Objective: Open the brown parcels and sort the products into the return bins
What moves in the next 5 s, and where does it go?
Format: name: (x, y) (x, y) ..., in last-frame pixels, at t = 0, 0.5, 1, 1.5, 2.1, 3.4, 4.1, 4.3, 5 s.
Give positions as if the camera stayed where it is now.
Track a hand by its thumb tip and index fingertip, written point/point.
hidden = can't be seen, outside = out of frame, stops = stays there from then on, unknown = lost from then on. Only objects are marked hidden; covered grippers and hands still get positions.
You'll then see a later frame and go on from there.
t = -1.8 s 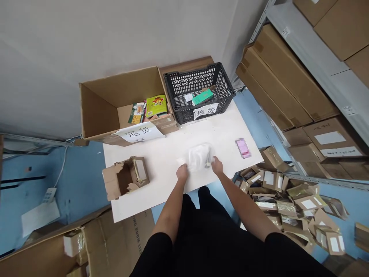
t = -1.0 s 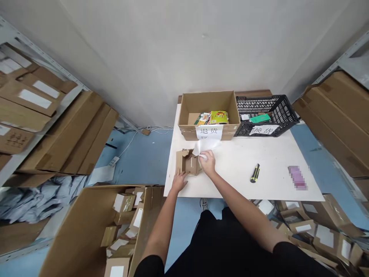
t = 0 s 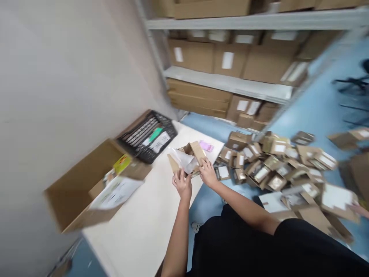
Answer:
small torn-open cardboard box: (189, 160) (286, 136) hidden hidden hidden hidden hidden hidden hidden
white foam wrapping sheet: (184, 160) (283, 131) hidden hidden hidden hidden hidden hidden hidden
left hand: (190, 177)/(192, 174) (274, 146)/(278, 147) (265, 142)/(271, 136) (199, 158)/(196, 149) (188, 175)/(183, 168) (197, 161)/(192, 155) outside outside outside
right hand: (201, 173)/(197, 168) (287, 153)/(285, 151) (290, 149)/(292, 143) (214, 149)/(211, 141) (199, 161)/(194, 154) (200, 147)/(196, 141) outside outside outside

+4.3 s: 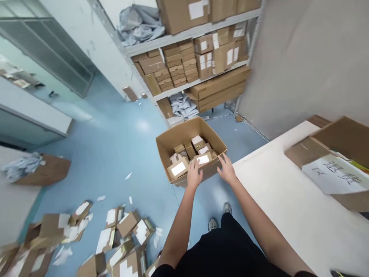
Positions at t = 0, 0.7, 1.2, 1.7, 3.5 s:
small taped brown parcel with white label: (203, 160) (203, 158) (203, 158) (211, 137) (297, 203)
left hand: (201, 171)/(200, 160) (202, 160)/(196, 154) (201, 160)/(194, 155) (208, 140)/(202, 131) (294, 202)/(287, 186)
right hand: (219, 167)/(218, 157) (208, 154)/(207, 149) (208, 154)/(207, 151) (220, 138)/(220, 131) (281, 208)/(306, 212)

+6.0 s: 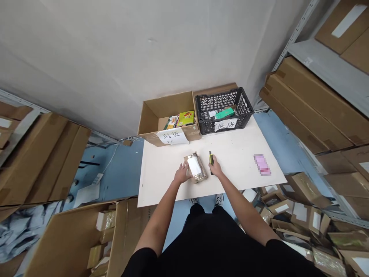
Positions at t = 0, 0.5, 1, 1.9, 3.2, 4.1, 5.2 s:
small taped brown parcel with white label: (195, 167) (193, 166) (195, 167) (196, 167) (197, 173) (193, 172) (183, 165)
yellow and black utility knife: (211, 162) (193, 163) (198, 166) (209, 174) (209, 164) (206, 165) (187, 175)
left hand: (192, 176)/(189, 162) (195, 175)/(192, 162) (194, 176)/(193, 161) (195, 175)/(195, 165) (192, 174)/(193, 170) (188, 176)/(185, 168) (186, 179)/(180, 171)
right hand: (210, 164)/(212, 156) (194, 172)/(193, 158) unknown

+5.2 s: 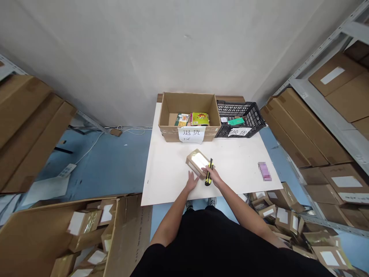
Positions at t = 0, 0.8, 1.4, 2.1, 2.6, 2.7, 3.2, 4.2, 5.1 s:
small taped brown parcel with white label: (199, 163) (203, 160) (203, 161) (206, 161) (211, 163) (211, 166) (209, 169) (209, 168) (214, 166)
yellow and black utility knife: (209, 173) (212, 159) (204, 159) (212, 170) (225, 163) (225, 161) (224, 161) (231, 171) (229, 168)
left hand: (200, 177)/(191, 170) (204, 169)/(198, 154) (205, 171)/(201, 156) (204, 171)/(202, 156) (216, 172)/(204, 162) (217, 175)/(206, 168) (212, 175)/(208, 166) (214, 175)/(209, 165) (215, 181)/(218, 166)
right hand: (205, 167)/(205, 169) (211, 164)/(212, 156) (202, 163)/(203, 154) (212, 179)/(210, 173) (220, 167)/(225, 161) (219, 165)/(224, 159) (225, 164)/(224, 158) (232, 172)/(228, 168) (224, 171)/(229, 163)

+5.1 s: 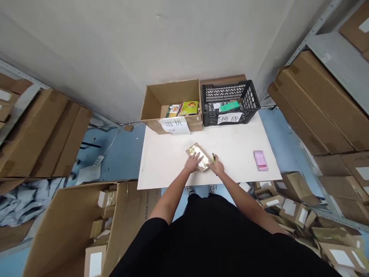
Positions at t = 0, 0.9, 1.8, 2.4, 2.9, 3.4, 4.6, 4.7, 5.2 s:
small taped brown parcel with white label: (199, 157) (200, 158) (199, 158) (201, 159) (199, 158) (196, 160) (184, 160) stops
yellow and black utility knife: (214, 158) (216, 155) (232, 158) (234, 161) stops
left hand: (200, 171)/(204, 157) (205, 164)/(202, 156) (201, 159)/(198, 152) (198, 158)/(192, 157) (197, 161)/(193, 152) (190, 159)/(191, 158) (175, 160)/(176, 153) (174, 160)/(172, 151) (180, 167)/(184, 165)
right hand: (208, 162)/(216, 154) (216, 158)/(214, 153) (231, 159)/(232, 160) (202, 161)/(206, 158) unknown

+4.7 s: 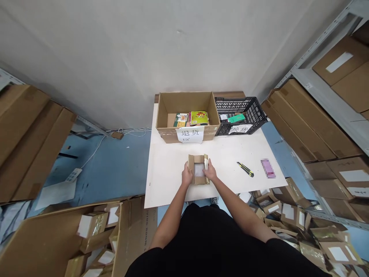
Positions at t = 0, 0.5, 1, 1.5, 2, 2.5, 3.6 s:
left hand: (191, 170)/(188, 160) (198, 177)/(201, 175) (196, 188)/(198, 183) (195, 185)/(200, 184) stops
right hand: (204, 169)/(209, 158) (210, 169)/(210, 164) (199, 171)/(194, 166) (198, 160)/(193, 153) (197, 181)/(193, 166) (194, 178)/(193, 163) (196, 177)/(194, 163)

